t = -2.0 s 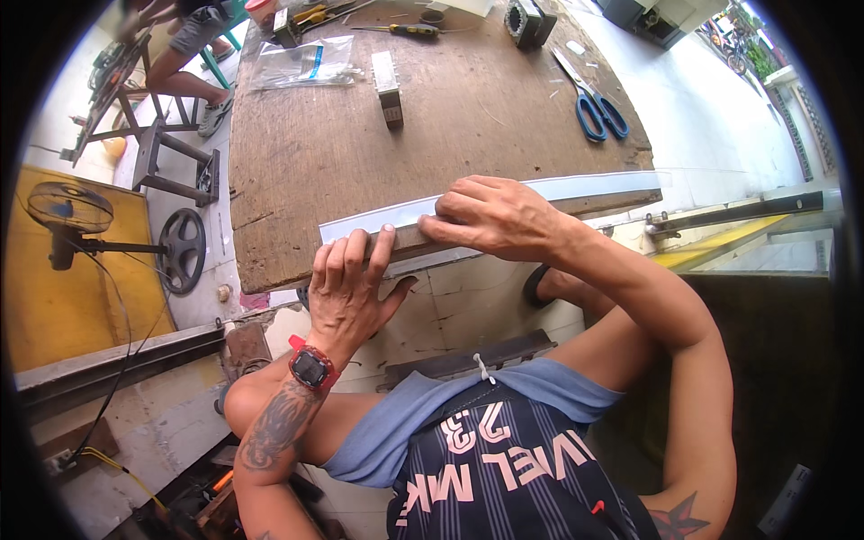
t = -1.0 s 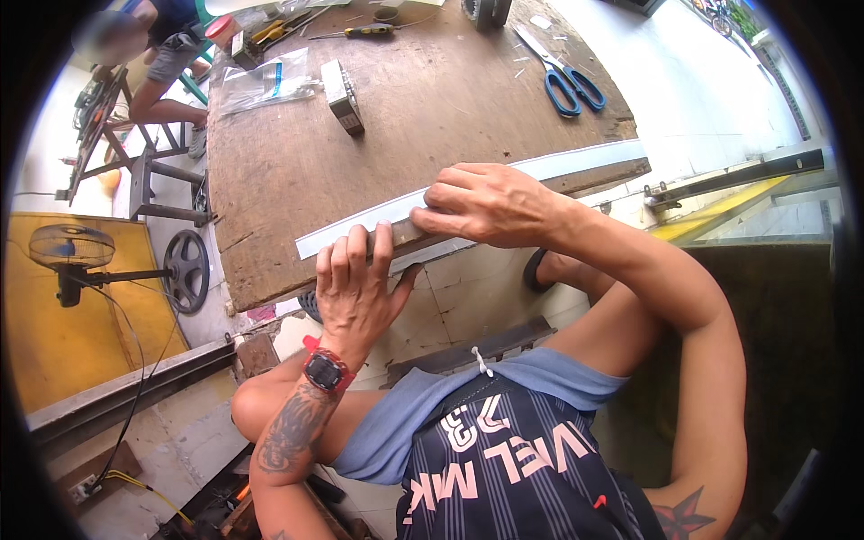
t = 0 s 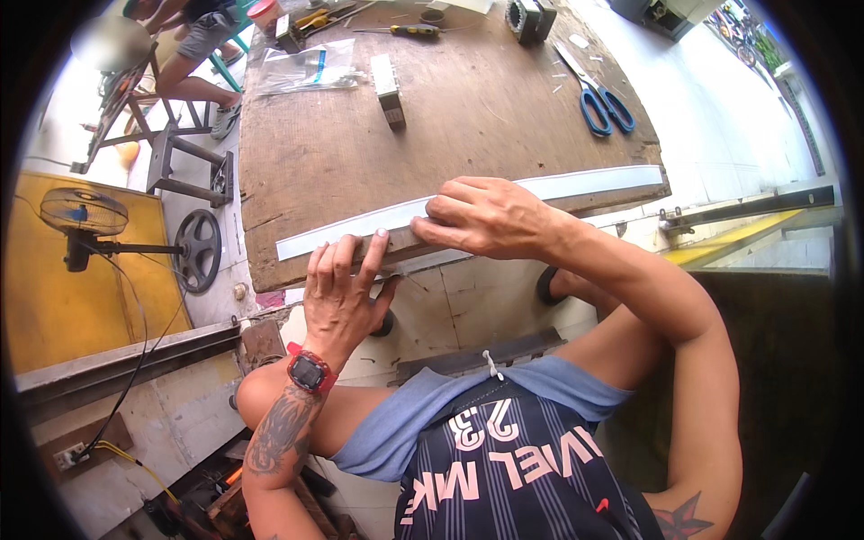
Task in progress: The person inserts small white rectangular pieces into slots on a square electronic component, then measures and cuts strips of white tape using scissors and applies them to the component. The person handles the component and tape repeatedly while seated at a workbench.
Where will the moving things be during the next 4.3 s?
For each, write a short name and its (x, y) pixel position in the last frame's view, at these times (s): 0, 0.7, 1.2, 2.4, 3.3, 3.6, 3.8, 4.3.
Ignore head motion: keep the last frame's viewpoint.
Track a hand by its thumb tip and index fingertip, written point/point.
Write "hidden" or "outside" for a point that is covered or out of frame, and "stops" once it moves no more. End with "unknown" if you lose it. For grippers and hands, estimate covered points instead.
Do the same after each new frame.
long translucent white tape strip: (470, 200) (470, 200) (470, 201) (472, 199) (458, 200) (418, 210) stops
left hand: (390, 282)/(383, 234) (419, 270)/(401, 225) (429, 267)/(417, 219) (439, 259)/(446, 210) (433, 257)/(445, 213) (385, 275)/(402, 229) (403, 268)/(407, 223) (421, 261)/(424, 214)
right hand: (445, 230)/(420, 222) (457, 229)/(439, 215) (477, 224)/(457, 213) (499, 221)/(483, 209) (503, 215)/(480, 202) (464, 223)/(440, 216) (470, 225)/(453, 212) (482, 219)/(459, 209)

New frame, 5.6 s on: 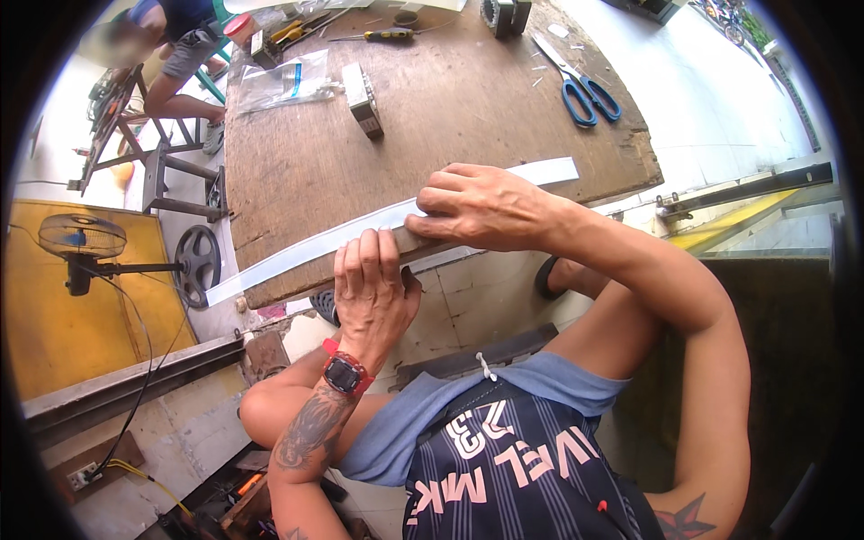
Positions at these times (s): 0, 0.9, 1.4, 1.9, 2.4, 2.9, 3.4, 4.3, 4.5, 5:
long translucent white tape strip: (374, 224) (374, 223) (350, 230) (349, 228) (350, 229) (311, 243) (314, 241) (331, 235) stops
left hand: (393, 273)/(395, 224) (411, 266)/(412, 218) (389, 275)/(387, 225) (407, 266)/(401, 216) (413, 264)/(412, 217) (373, 283)/(366, 233) (398, 273)/(388, 225) (428, 263)/(416, 214) (422, 261)/(415, 215) (439, 258)/(438, 208)
right hand: (446, 225)/(413, 218) (466, 216)/(436, 207) (441, 227)/(415, 216) (455, 221)/(428, 212) (462, 219)/(436, 208) (423, 231)/(394, 222) (438, 226)/(410, 217) (466, 218)/(442, 208) (473, 217)/(451, 206) (483, 215)/(459, 204)

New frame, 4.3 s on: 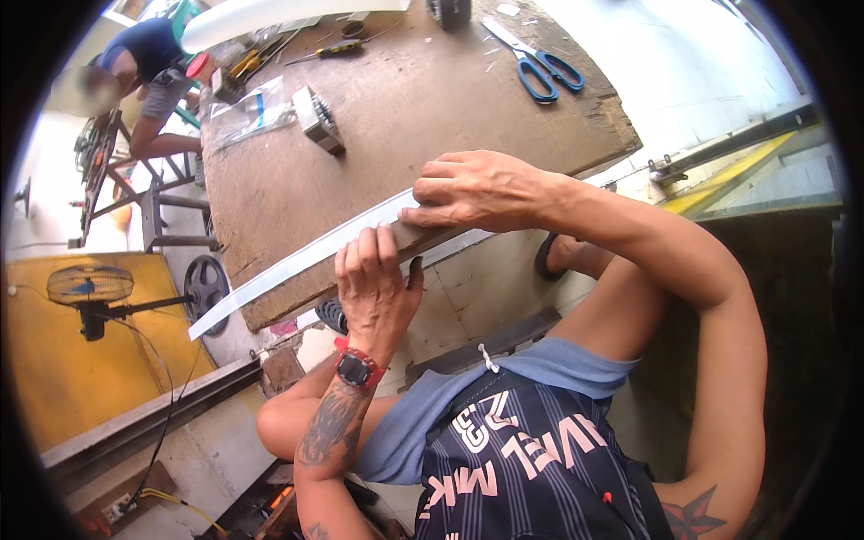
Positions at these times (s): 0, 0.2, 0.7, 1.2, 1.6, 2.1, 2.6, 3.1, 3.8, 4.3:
long translucent white tape strip: (312, 252) (314, 251) (309, 254) (314, 252) (306, 264) (387, 232) (387, 241) (392, 182) (396, 175) (270, 253)
blue-handled scissors: (533, 58) (533, 58) (533, 58) (533, 58) (533, 58) (549, 68) (504, 92) (459, 222) (442, 234) (616, 116)
left hand: (413, 264)/(390, 220) (408, 264)/(389, 221) (424, 257)/(411, 211) (417, 251)/(415, 206) (305, 310)/(294, 267) (391, 240)/(379, 225) (378, 234)/(362, 220) (348, 259)/(342, 248) (299, 313)/(299, 310) (230, 383)/(228, 380)
right hand: (439, 216)/(412, 210) (446, 214)/(420, 207) (455, 210)/(428, 204) (472, 201)/(434, 200) (455, 134)/(441, 128) (521, 53)/(529, 40) (489, 64)/(465, 60) (414, 184)/(388, 169) (406, 184)/(394, 192) (540, 70)/(512, 45)

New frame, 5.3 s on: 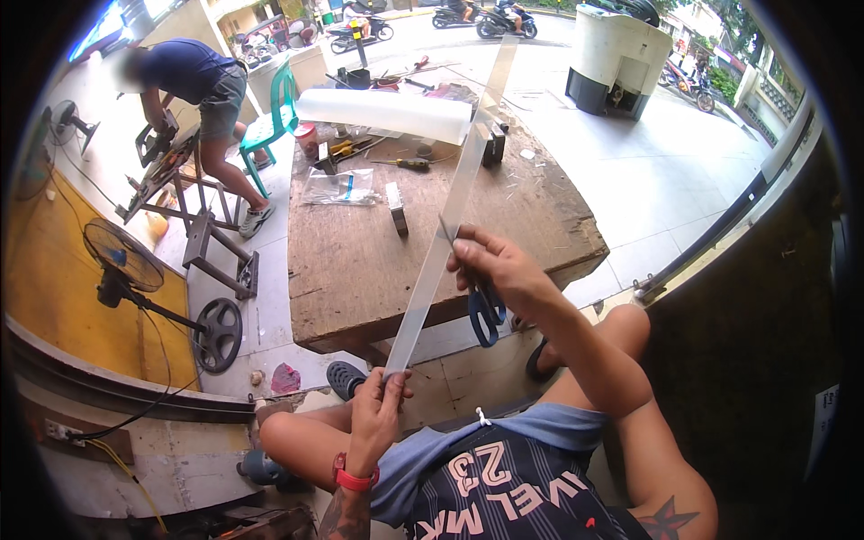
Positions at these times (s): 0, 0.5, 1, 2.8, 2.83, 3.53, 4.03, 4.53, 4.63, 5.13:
long translucent white tape strip: (450, 223) (439, 237) (381, 280) (485, 291) (474, 297) (441, 237) (407, 243) (441, 301) (411, 284) (473, 243)
blue-handled scissors: (473, 279) (439, 377) (464, 255) (566, 140) (578, 141) (457, 370) (454, 236) (569, 111) (539, 136) (447, 373)
left hand: (400, 373)/(406, 374) (392, 386)/(396, 392) (274, 463)/(279, 473) (422, 470)/(422, 478) (421, 472)/(421, 480) (427, 351)/(437, 350) (416, 394)/(415, 407) (388, 482)/(396, 492) (391, 434)/(403, 448) (411, 366)/(426, 367)
right hand: (451, 256)/(437, 249) (416, 351)/(400, 347) (443, 215)/(431, 210) (541, 117)/(535, 106) (550, 118)/(545, 110) (434, 347)/(417, 351) (420, 236)/(413, 235) (526, 84)/(524, 80) (506, 116)/(496, 112) (420, 367)/(409, 362)

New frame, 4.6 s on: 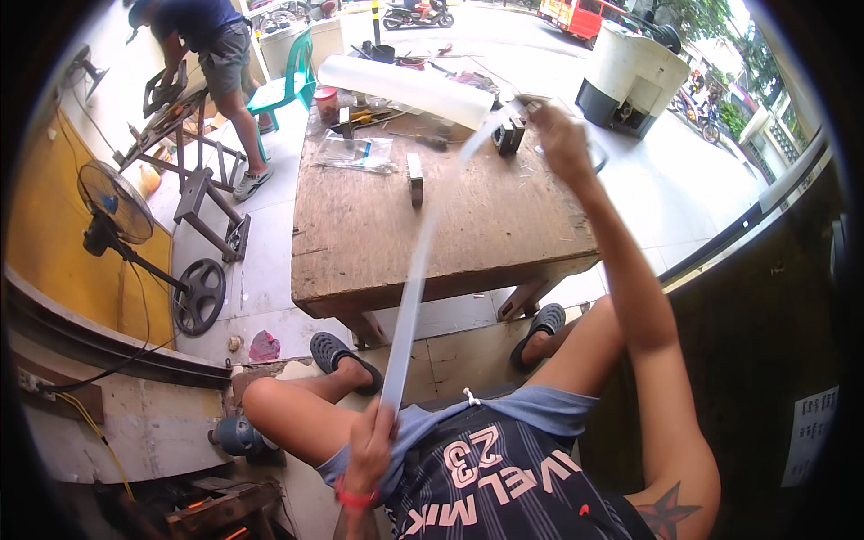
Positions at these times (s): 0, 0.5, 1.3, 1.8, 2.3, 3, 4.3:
long translucent white tape strip: (421, 254) (488, 221) (447, 281) (438, 227) (432, 239) (403, 343) (430, 305)
blue-handled scissors: (563, 132) (451, 343) (582, 115) (438, 368) (492, 185) (445, 301) (563, 186)
left hand: (385, 405)/(395, 421) (415, 335)/(427, 338) (379, 463)/(388, 473) (401, 350)/(409, 364) (410, 405)/(403, 421) (342, 356)/(342, 345) (426, 324)/(432, 334)
right hand: (534, 109)/(524, 104) (423, 337)/(410, 332) (543, 88)/(532, 80) (410, 347)/(393, 350) (449, 170)/(439, 173) (419, 333)/(380, 293) (521, 168)/(514, 164)

